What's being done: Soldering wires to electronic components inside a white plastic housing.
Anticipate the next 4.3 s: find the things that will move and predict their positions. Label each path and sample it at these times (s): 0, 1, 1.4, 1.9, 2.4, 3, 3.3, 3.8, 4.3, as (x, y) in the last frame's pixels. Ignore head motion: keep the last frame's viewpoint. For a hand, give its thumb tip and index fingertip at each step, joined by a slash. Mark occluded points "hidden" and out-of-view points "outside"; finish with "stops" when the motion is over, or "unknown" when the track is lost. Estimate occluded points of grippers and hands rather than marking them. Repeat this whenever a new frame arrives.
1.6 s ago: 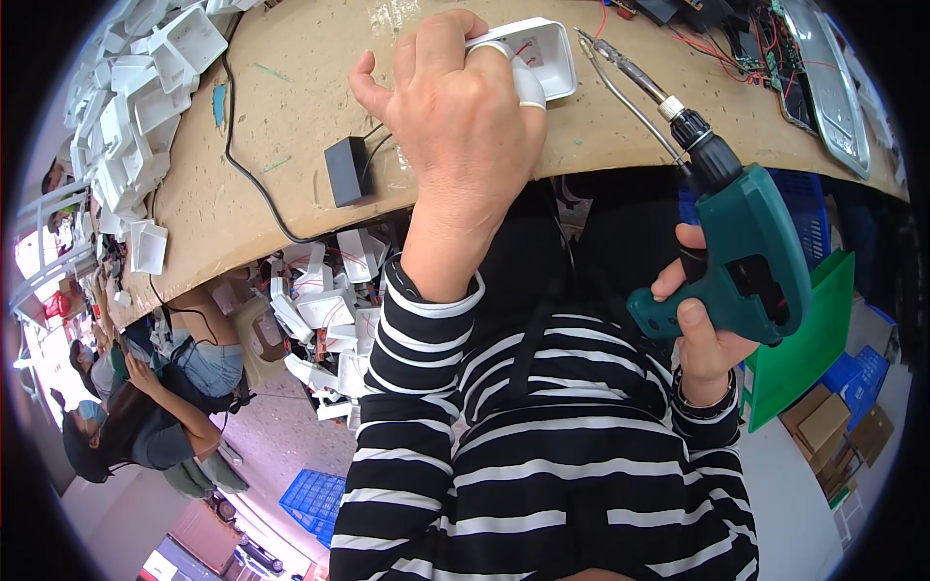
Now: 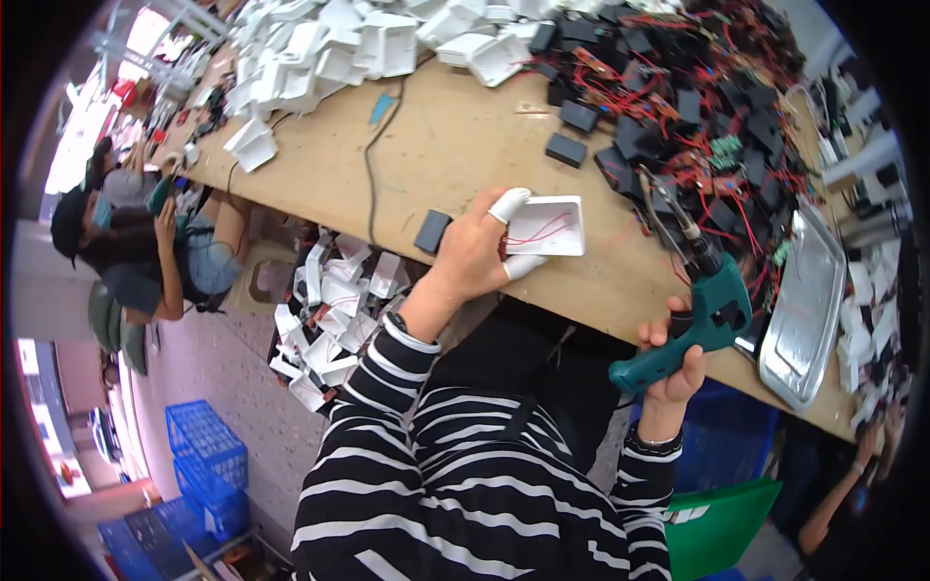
teal soldering gun: (715, 308) (727, 337) (730, 334) (723, 342) (707, 334) (708, 336) (702, 341) (706, 335) (711, 332)
white plastic housing: (543, 225) (304, 299) (294, 278) hidden hidden hidden hidden hidden hidden
white plastic housing: (244, 137) (244, 137) (239, 138) (327, 113) (530, 179) (534, 187) stops
green circuit board with black boxes and wires: hidden hidden hidden hidden hidden hidden hidden (559, 81) (429, 7)
left hand: (536, 254)/(523, 191) (313, 311)/(299, 321) (270, 136)/(248, 127) (327, 143)/(318, 135) (527, 190)/(517, 156) (530, 114)/(528, 77) (622, 75)/(612, 20) (539, 79)/(535, 68) outside
right hand: (698, 356)/(694, 293) (714, 370)/(725, 312) (708, 372)/(718, 314) (703, 381)/(701, 332) (688, 381)/(669, 330) (689, 384)/(672, 333) (680, 389)/(673, 333) (687, 384)/(675, 328) (688, 380)/(673, 330)

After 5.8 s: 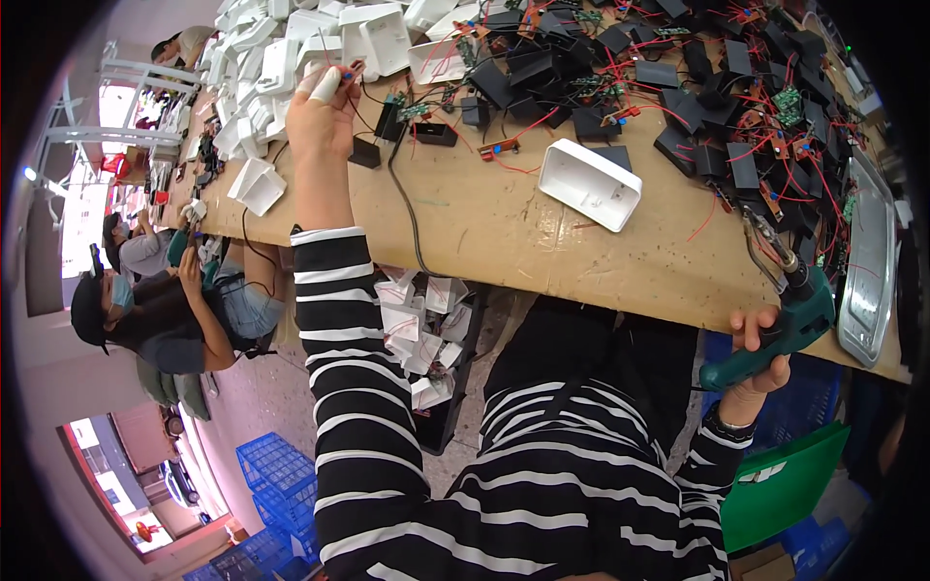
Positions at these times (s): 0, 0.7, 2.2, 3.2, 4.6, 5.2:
teal soldering gun: (799, 312) (694, 230) (746, 332) (738, 315) (729, 283) (735, 298)
black module with red wires: (363, 153) (465, 194) (501, 220) (513, 232) stops
left hand: (333, 72)/(333, 64) (545, 241)/(551, 221) (605, 284)/(626, 267) (616, 292)/(629, 276) (612, 284)/(620, 273) (609, 294)/(621, 281)
right hand: (781, 368)/(774, 308) (690, 270)/(671, 206) (664, 352)/(725, 301) (672, 325)/(704, 293) (650, 305)/(695, 256) (658, 309)/(705, 275)

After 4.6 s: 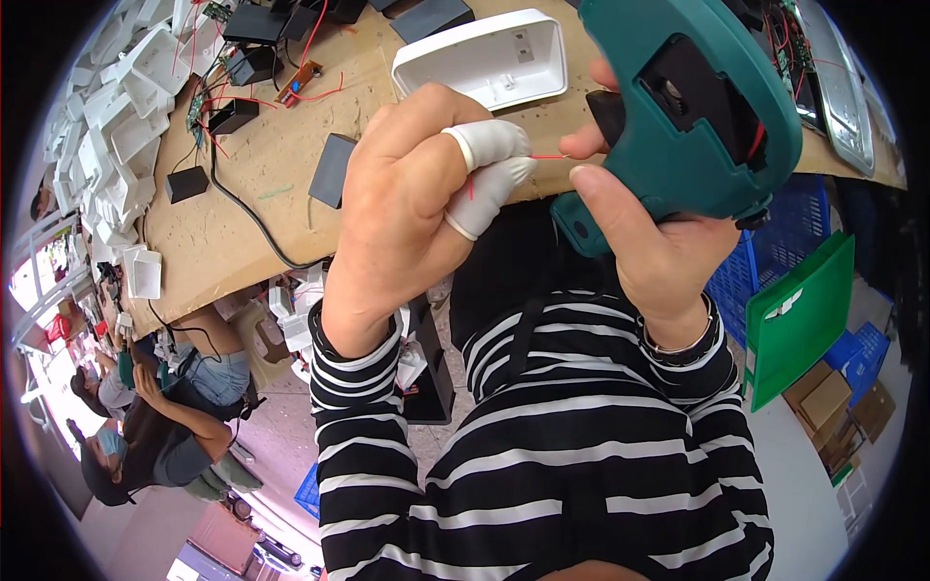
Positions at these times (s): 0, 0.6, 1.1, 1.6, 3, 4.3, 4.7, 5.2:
teal soldering gun: (695, 102) (714, 122) (665, 80) (787, 217) (737, 254) (745, 248) (792, 273) (802, 278)
white plastic housing: (481, 61) (481, 61) (492, 58) (500, 67) (517, 49) (529, 50) (520, 85) (520, 85)
black module with red wires: (333, 170) (335, 174) (321, 173) (315, 183) (348, 173) (375, 176) (342, 189) (425, 219)
left hand: (512, 172)/(512, 150) (515, 186)/(519, 162) (476, 102)/(473, 83) (482, 137)/(488, 110) (503, 69)/(478, 58) (524, 70)/(502, 64) (497, 126)/(487, 105) (558, 239)/(554, 223)
right hand: (582, 178)/(619, 76) (596, 179)/(648, 99) (613, 141)/(629, 43) (703, 288)/(750, 176) (668, 318)/(702, 230) (676, 305)/(719, 220) (721, 322)/(760, 235) (738, 329)/(776, 241)

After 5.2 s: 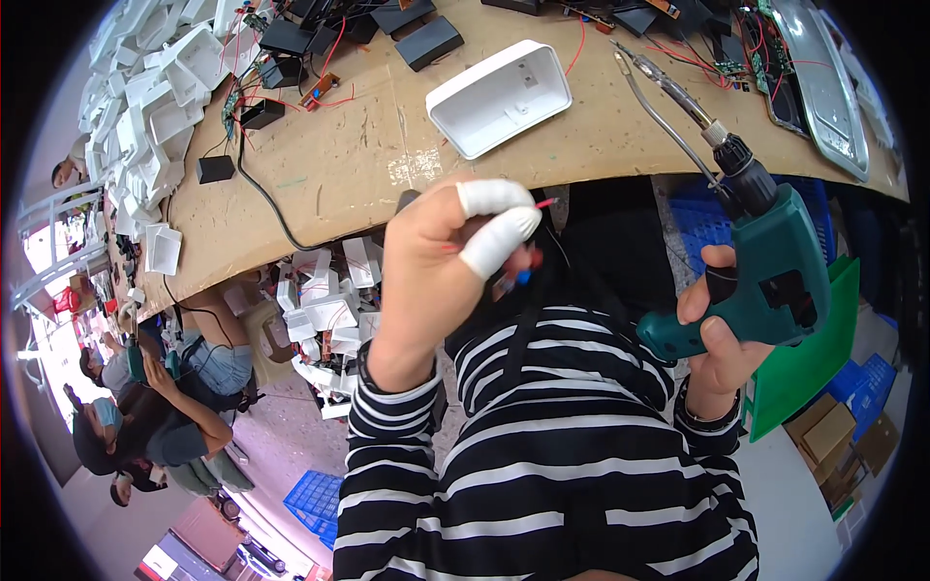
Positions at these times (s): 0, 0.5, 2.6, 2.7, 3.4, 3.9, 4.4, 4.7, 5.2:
teal soldering gun: (777, 264) (761, 256) (745, 255) (744, 254) (738, 238) (736, 235) (737, 234) (737, 233) (743, 239)
white plastic housing: (498, 99) (499, 73) (550, 94) stops
left hand: (523, 223)/(520, 209) (508, 119)/(495, 108) (535, 117)/(525, 108) (531, 117)/(523, 111) stops
right hand: (711, 318)/(749, 232) (698, 313)/(735, 228) (691, 319)/(725, 232) (690, 317)/(723, 229) (691, 302)/(717, 216) (692, 300)/(710, 222) (688, 297)/(708, 231) (687, 302)/(705, 234) (692, 304)/(722, 220)

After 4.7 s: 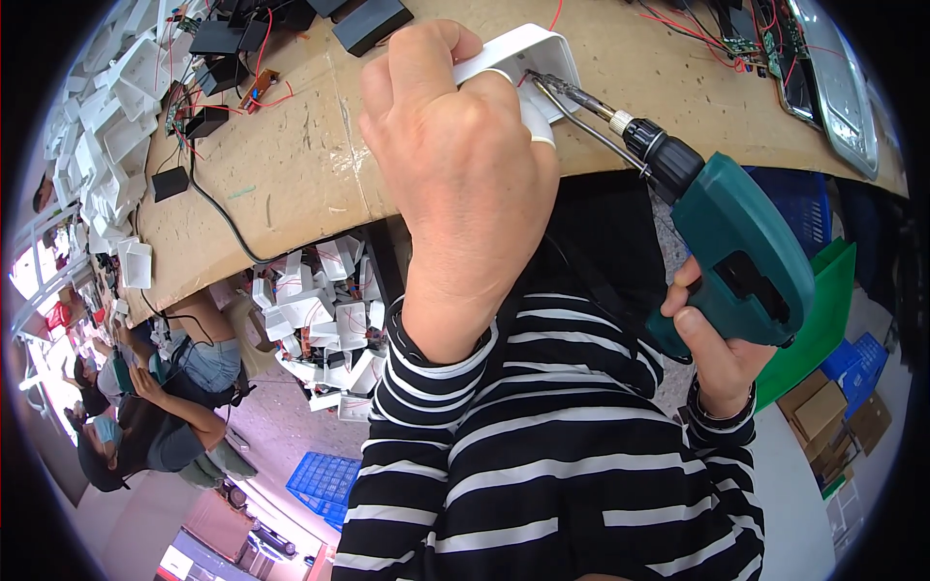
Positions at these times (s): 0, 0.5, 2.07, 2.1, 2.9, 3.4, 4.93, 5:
teal soldering gun: (743, 243) (748, 252) (694, 73) (693, 73) (684, 72) hidden (759, 262) (752, 256)
white plastic housing: (523, 74) (525, 74) (517, 78) (516, 79) (490, 93) hidden (523, 76) (522, 76)
left hand: (496, 107)/(484, 96) (496, 108)/(487, 99) (505, 121)/(492, 108) (507, 121)/(491, 107) (518, 182)/(497, 161) (514, 169)/(501, 148) (491, 111)/(484, 115) (491, 112)/(485, 115)
right hand: (680, 315)/(706, 240) (686, 318)/(726, 225) (718, 150)/(622, 44) (715, 148)/(621, 45) (700, 126)/(609, 52) unknown

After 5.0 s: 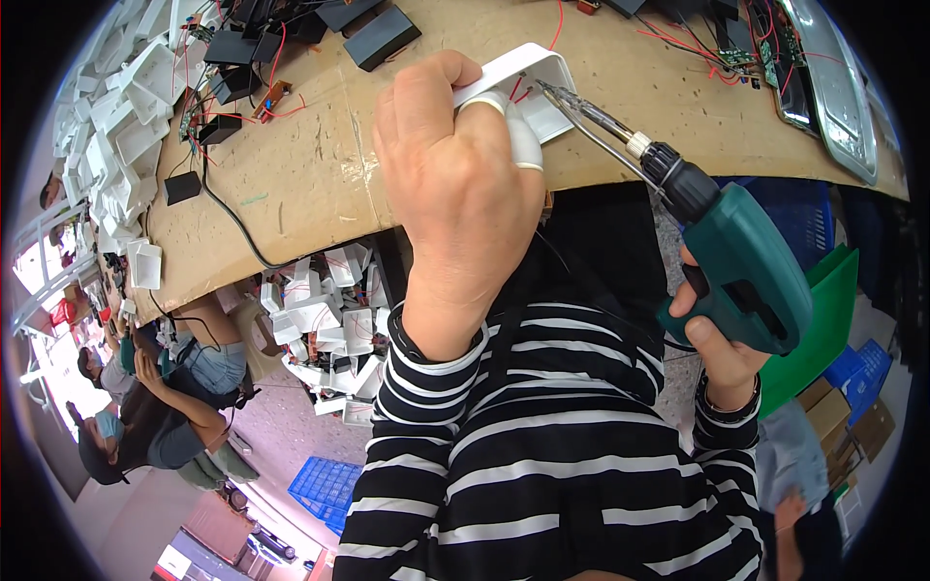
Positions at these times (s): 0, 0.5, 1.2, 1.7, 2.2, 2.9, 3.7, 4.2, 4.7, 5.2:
teal soldering gun: (745, 264) (741, 246) (738, 248) (741, 252) (733, 244) (765, 271) (816, 289) (817, 290) (796, 270) (796, 237)
white plastic housing: (520, 93) (521, 92) (520, 92) (519, 93) (516, 93) (523, 94) (536, 118) (316, 339) (319, 311) hidden
left hand: (491, 128)/(485, 131) (492, 119)/(483, 116) (491, 120)/(484, 115) (491, 117)/(482, 114) (491, 117)/(478, 112) (494, 117)/(485, 108) (524, 167)/(506, 160) (321, 353)/(315, 341) (319, 316)/(306, 315) (153, 102)/(144, 94)
right hand: (690, 329)/(713, 236) (683, 312)/(713, 222) (679, 309)/(699, 231) (684, 311)/(713, 222) (677, 307)/(708, 216) (700, 333)/(733, 235) (764, 333)/(774, 235) (766, 330)/(790, 233) (746, 321)/(767, 223) (742, 291)/(766, 193)

